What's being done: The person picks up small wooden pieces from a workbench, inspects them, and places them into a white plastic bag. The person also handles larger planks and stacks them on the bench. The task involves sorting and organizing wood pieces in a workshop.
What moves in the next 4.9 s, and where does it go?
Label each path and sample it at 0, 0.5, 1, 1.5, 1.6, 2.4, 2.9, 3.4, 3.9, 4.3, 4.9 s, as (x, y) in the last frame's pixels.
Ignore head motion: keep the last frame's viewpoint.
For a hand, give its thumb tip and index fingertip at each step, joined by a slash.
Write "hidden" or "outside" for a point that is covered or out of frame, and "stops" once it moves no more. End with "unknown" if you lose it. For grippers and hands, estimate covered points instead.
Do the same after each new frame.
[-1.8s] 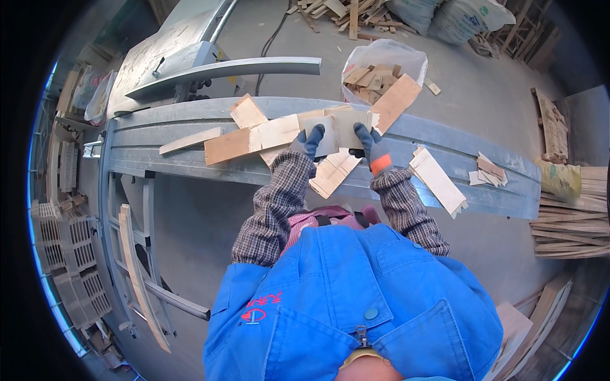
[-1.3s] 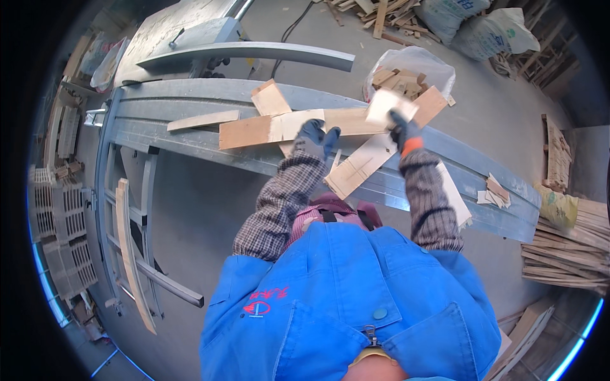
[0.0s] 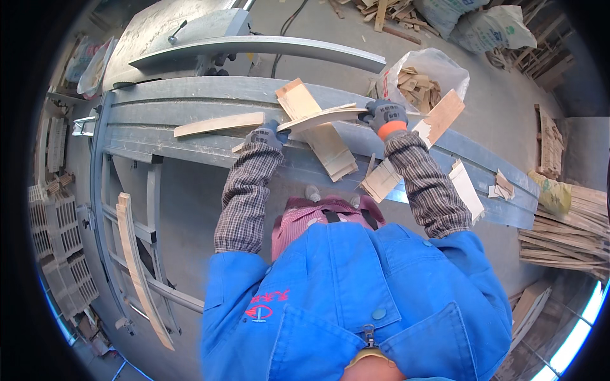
long pale plywood strip: (322, 117) (323, 127) (328, 126) (330, 124) (329, 125) (374, 129) (336, 112) (347, 151) (345, 160) (332, 173) (338, 149)
short brown broken plank: hidden hidden hidden hidden hidden (302, 118) (287, 125) stops
small veneer scrap: hidden hidden hidden hidden hidden hidden hidden hidden hidden (375, 134) (432, 111)
left hand: (287, 131)/(277, 129) (289, 133)/(277, 131) (296, 135)/(282, 132) (299, 135)/(284, 132) (301, 134)/(285, 132) (300, 115)/(281, 93) (347, 101)/(349, 102) (354, 162)/(357, 142) (360, 161)/(363, 151) (356, 171)/(355, 167) (343, 123)/(356, 139)
right hand: (362, 118)/(369, 112) (363, 136)/(371, 132) (367, 135)/(375, 131) (367, 134)/(375, 132) (364, 135)/(372, 132) (385, 143)/(387, 131) (352, 130)/(365, 99) (341, 126)/(363, 92) (354, 125)/(371, 108) (360, 139)/(369, 126) (436, 101)/(426, 103)

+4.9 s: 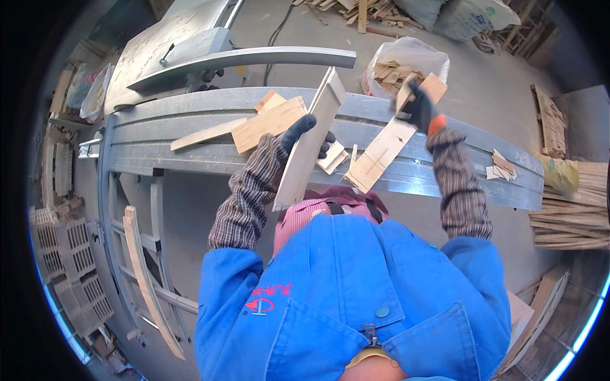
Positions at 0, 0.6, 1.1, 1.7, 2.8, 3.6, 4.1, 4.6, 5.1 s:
long pale plywood strip: (310, 140) (341, 108) (344, 118) (313, 133) stops
tan veneer strip: hidden hidden (391, 101) (394, 129) (370, 200) (390, 194) (440, 173) (456, 148) (447, 150)
left hand: (309, 114)/(329, 130) (342, 87)/(339, 95) (330, 91)/(337, 94) (330, 126)/(319, 80) (356, 169)/(351, 175) (348, 136)/(354, 151) (404, 66)/(384, 60) (446, 126)/(437, 130) (424, 128)/(421, 129)
right hand: (408, 83)/(399, 87) (393, 77)/(384, 79) (399, 117)/(378, 122) (414, 172)/(416, 131) (366, 181)/(369, 181) (386, 173)/(383, 172) (446, 151)/(442, 150) (456, 134)/(450, 131) (445, 138)/(437, 135)

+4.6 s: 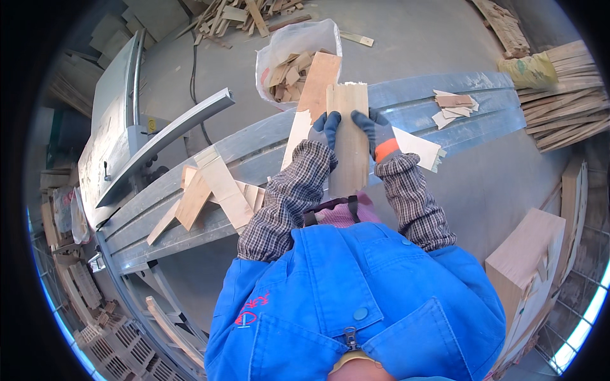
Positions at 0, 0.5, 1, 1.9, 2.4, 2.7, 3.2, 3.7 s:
long pale plywood strip: (224, 189) (224, 189) (224, 189) (224, 189) (222, 182) (219, 188) (238, 188) (257, 181)
tan veneer strip: (349, 138) (341, 145) (402, 135) (443, 118) stops
left hand: (338, 112)/(338, 117) (321, 125)/(325, 123) (349, 115)/(350, 118) (245, 212)/(221, 205) (225, 201)/(223, 200) (223, 196)/(224, 191) (234, 196)/(242, 189) (246, 193)/(254, 185)
right hand: (355, 113)/(353, 110) (346, 125)/(339, 123) (406, 116)/(403, 118) (332, 124)/(331, 116) (230, 161)/(236, 159) (215, 168)/(218, 167) (224, 135)/(232, 140) (260, 128)/(258, 133)

